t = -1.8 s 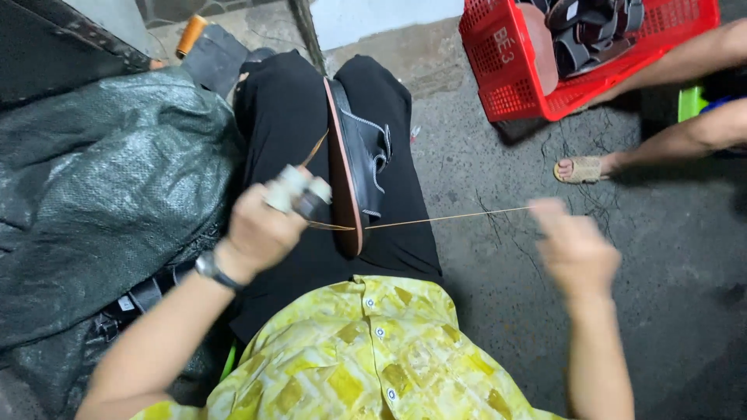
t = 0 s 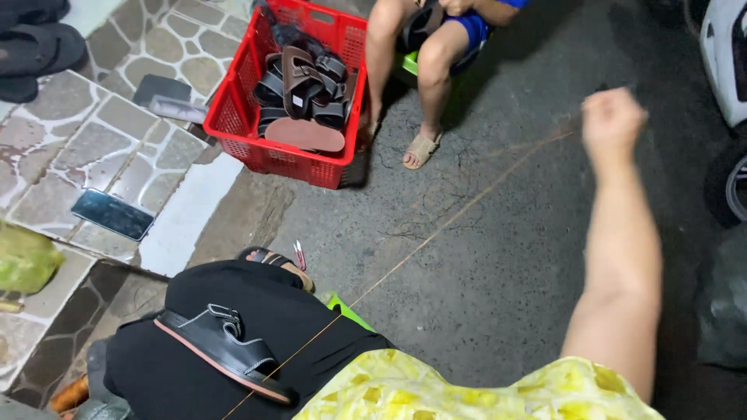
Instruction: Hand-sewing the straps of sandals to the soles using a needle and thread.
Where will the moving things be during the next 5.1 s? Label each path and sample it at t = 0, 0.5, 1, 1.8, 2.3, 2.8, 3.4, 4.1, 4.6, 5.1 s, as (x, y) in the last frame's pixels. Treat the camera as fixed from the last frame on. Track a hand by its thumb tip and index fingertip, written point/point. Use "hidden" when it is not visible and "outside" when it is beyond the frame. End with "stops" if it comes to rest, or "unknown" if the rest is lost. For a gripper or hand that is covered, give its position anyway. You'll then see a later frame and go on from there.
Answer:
black sandal with reddish-brown sole: (222, 348) (222, 348) (222, 348) (212, 340) (222, 329) (225, 333) (210, 340) (199, 344) (203, 355) (233, 366)
stitching awl with wooden handle: (602, 103) (592, 93) (346, 244) (249, 365) (261, 351) (253, 360) (252, 366) (279, 361) (270, 386) (311, 338)
long orange-brown thread: (373, 286) (364, 288) (272, 369) outside outside outside outside (247, 388) (285, 345) (346, 367)
right hand: (596, 98)/(593, 104) (572, 88)/(573, 89) (349, 247)/(322, 239) (259, 360)/(228, 377) (267, 360)/(258, 358) (264, 369)/(242, 368) (257, 366)/(247, 368) (267, 382)/(262, 381) (263, 415)/(249, 416) (495, 200)/(508, 195)

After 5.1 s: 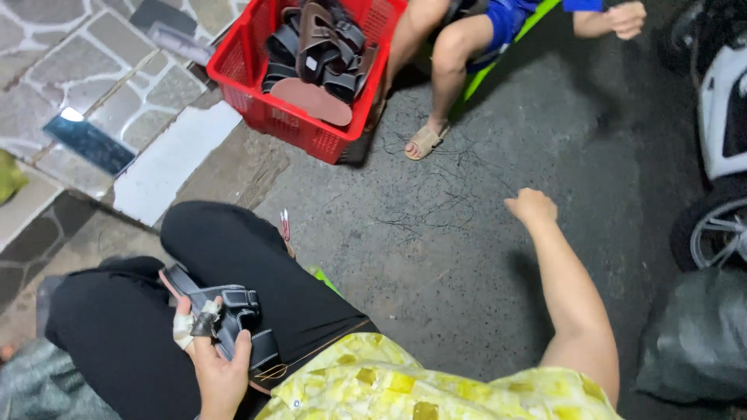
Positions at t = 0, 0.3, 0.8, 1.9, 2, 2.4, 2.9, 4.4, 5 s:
black sandal with reddish-brown sole: (224, 324) (216, 317) (224, 322) (219, 307) (222, 305) (225, 300) (216, 318) (209, 319) (177, 323)
stitching awl with wooden handle: (317, 308) (338, 288) (302, 346) (261, 340) (263, 338) (293, 323) (256, 356) (526, 100) (263, 349)
long orange-brown thread: (333, 341) (277, 366) (255, 370) (164, 374) (168, 374) (155, 401) outside (350, 264) (235, 323)
left hand: (241, 331)/(218, 303) (226, 316)/(191, 300) (257, 379)/(225, 400) (250, 362)/(207, 339) (259, 355)/(217, 335) (255, 369)/(243, 369) (244, 376)/(226, 365) (255, 382)/(206, 362) (122, 367)/(158, 352)
right hand: (509, 201)/(520, 197) (324, 292)/(311, 285) (288, 358)/(271, 353) (269, 341)/(255, 336) (273, 338)/(252, 332) (296, 334)/(286, 320) (266, 361)/(250, 345) (503, 83)/(500, 81) (271, 347)/(250, 350)

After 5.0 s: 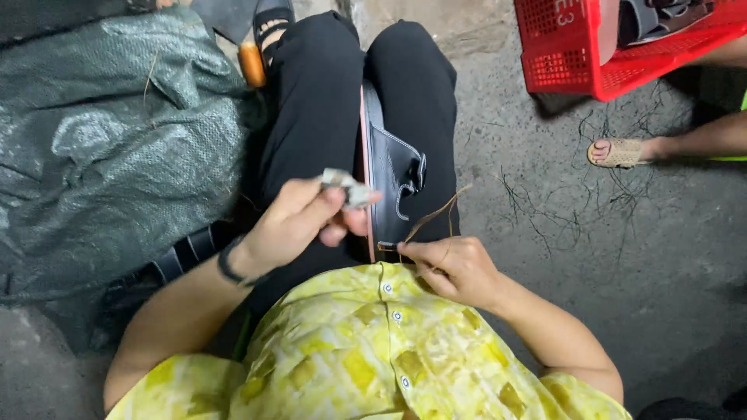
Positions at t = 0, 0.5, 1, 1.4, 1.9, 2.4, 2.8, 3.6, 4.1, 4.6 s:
black sandal with reddish-brown sole: (386, 173) (386, 173) (387, 156) (384, 166) (395, 165) (395, 162) (389, 163) (395, 164) (413, 187) (386, 169)
stitching awl with wooden handle: (409, 250) (412, 240) (402, 224) (404, 242) (429, 251) (448, 247) (497, 224) (441, 253) (435, 286) (642, 218)
long orange-brown thread: (426, 219) (330, 203) (304, 183) (266, 228) (300, 223) (317, 222) (423, 232) (400, 243) (406, 267) (439, 234)
left hand: (329, 174)/(360, 188) (363, 231)/(346, 178) (389, 244)/(363, 215) (375, 249)/(373, 246) (394, 249)/(376, 256) (409, 256)/(378, 252) (401, 249)/(380, 256) (391, 263)/(379, 266) (396, 289)/(379, 285) (369, 265)/(347, 222)
right hand: (415, 255)/(398, 239) (422, 249)/(390, 227) (398, 238)/(397, 230) (402, 249)/(399, 230) (449, 261)/(426, 235) (429, 256)/(440, 214) (483, 232)/(494, 208) (425, 258)/(422, 231) (416, 300)/(405, 285) (631, 232)/(632, 232)

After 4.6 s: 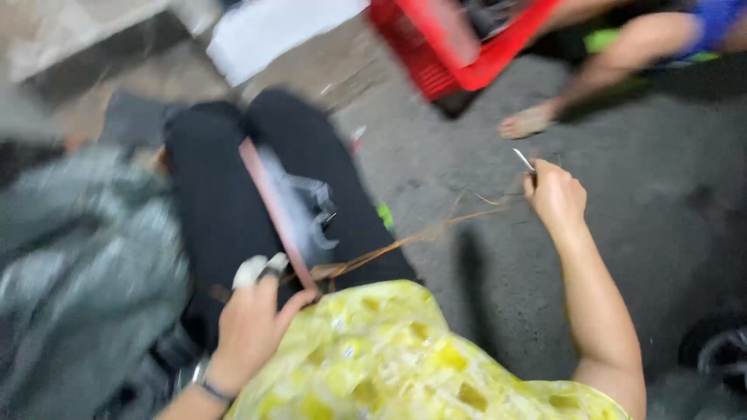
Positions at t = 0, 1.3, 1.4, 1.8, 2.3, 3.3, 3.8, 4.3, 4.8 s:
black sandal with reddish-brown sole: (289, 213) (286, 206) (290, 207) (292, 199) (293, 204) (301, 208) (276, 193) (289, 200) (296, 195)
stitching awl with wooden handle: (530, 170) (326, 257) (330, 256) (336, 257) (328, 264) (455, 185) (330, 255) stops
long orange-brown thread: (379, 251) (212, 257) (216, 263) (204, 274) (210, 302) (355, 271) (267, 232) (221, 263) (219, 268)
left hand: (311, 302)/(276, 272) (298, 275)/(267, 236) (306, 276)/(279, 242) (313, 278)/(296, 267) (315, 272)/(296, 276) (314, 291)/(281, 291) (216, 157)/(225, 200) (309, 270)/(282, 241) (322, 262)/(290, 235)
right hand: (527, 184)/(529, 185) (341, 258)/(308, 255) (344, 260)/(313, 255) (342, 261)/(331, 251) (353, 258)/(325, 248) (476, 209)/(463, 204) (335, 258)/(318, 256) (344, 246)/(311, 247) (344, 255)/(326, 246)

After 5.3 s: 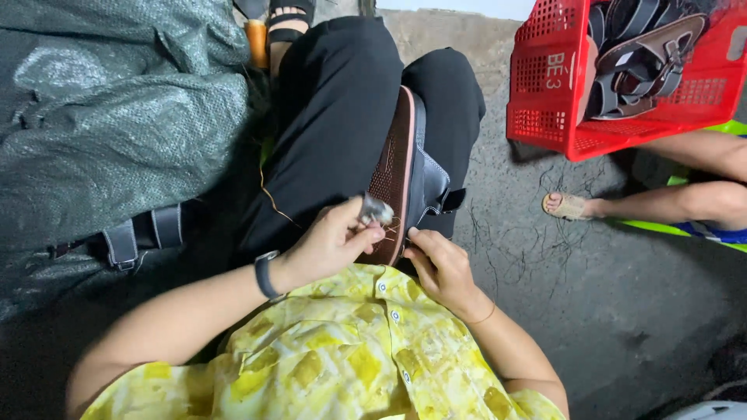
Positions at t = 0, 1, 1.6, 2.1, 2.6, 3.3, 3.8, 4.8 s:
black sandal with reddish-brown sole: (409, 175) (419, 179) (434, 173) (423, 174) (422, 172) (415, 174) (427, 172) (431, 167)
stitching awl with wooden handle: (409, 239) hidden (426, 257) (434, 231) (420, 231) (416, 240) (424, 245) (425, 239)
long orange-brown thread: (284, 215) (437, 261) (398, 225) (342, 177) (331, 179) (298, 205) (324, 203) (398, 194)
left hand: (385, 234)/(389, 219) (403, 261)/(388, 260) (405, 148)/(407, 179) (393, 238)/(391, 187) (403, 239)/(397, 192) (391, 235)/(387, 219) (405, 254)/(394, 256) (401, 101)/(405, 139)
right hand: (409, 250)/(410, 231) (686, 300)/(668, 299) (429, 261)/(419, 254) (442, 241)/(417, 223) (435, 246)/(413, 224) (419, 249)/(415, 229) (439, 254)/(428, 249) (427, 242)/(417, 235)

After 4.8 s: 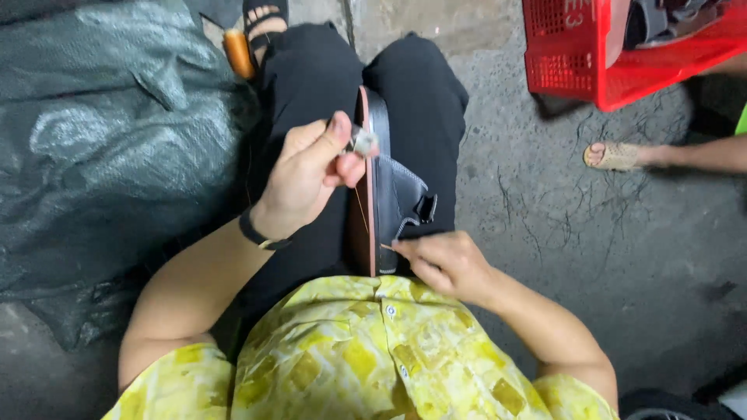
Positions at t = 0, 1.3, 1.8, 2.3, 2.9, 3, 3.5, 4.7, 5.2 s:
black sandal with reddish-brown sole: (388, 183) (392, 176) (391, 180) (386, 184) (389, 187) (389, 187) (390, 181) (393, 178) (419, 185)
stitching awl with wooden handle: (404, 252) (400, 236) (414, 252) (413, 247) (413, 242) (422, 247) (440, 188) (409, 201) (441, 231)
long orange-brown thread: (362, 213) (283, 220) (290, 218) (466, 223) (364, 205) (347, 194) hidden (463, 211) (463, 211)
left hand: (340, 119)/(354, 158) (375, 243)/(370, 216) (380, 263)/(367, 264) (370, 254)/(335, 242) (338, 94)/(342, 142) (315, 95)/(305, 117) (402, 117)/(405, 71) (416, 126)/(419, 67) (421, 118)/(428, 72)
right hand: (406, 255)/(395, 248) (402, 249)/(397, 229) (427, 261)/(414, 253) (738, 226)/(733, 232) (424, 251)/(406, 243) (426, 257)/(411, 238) (412, 214)/(417, 164) (403, 216)/(395, 162) (441, 244)/(439, 188)

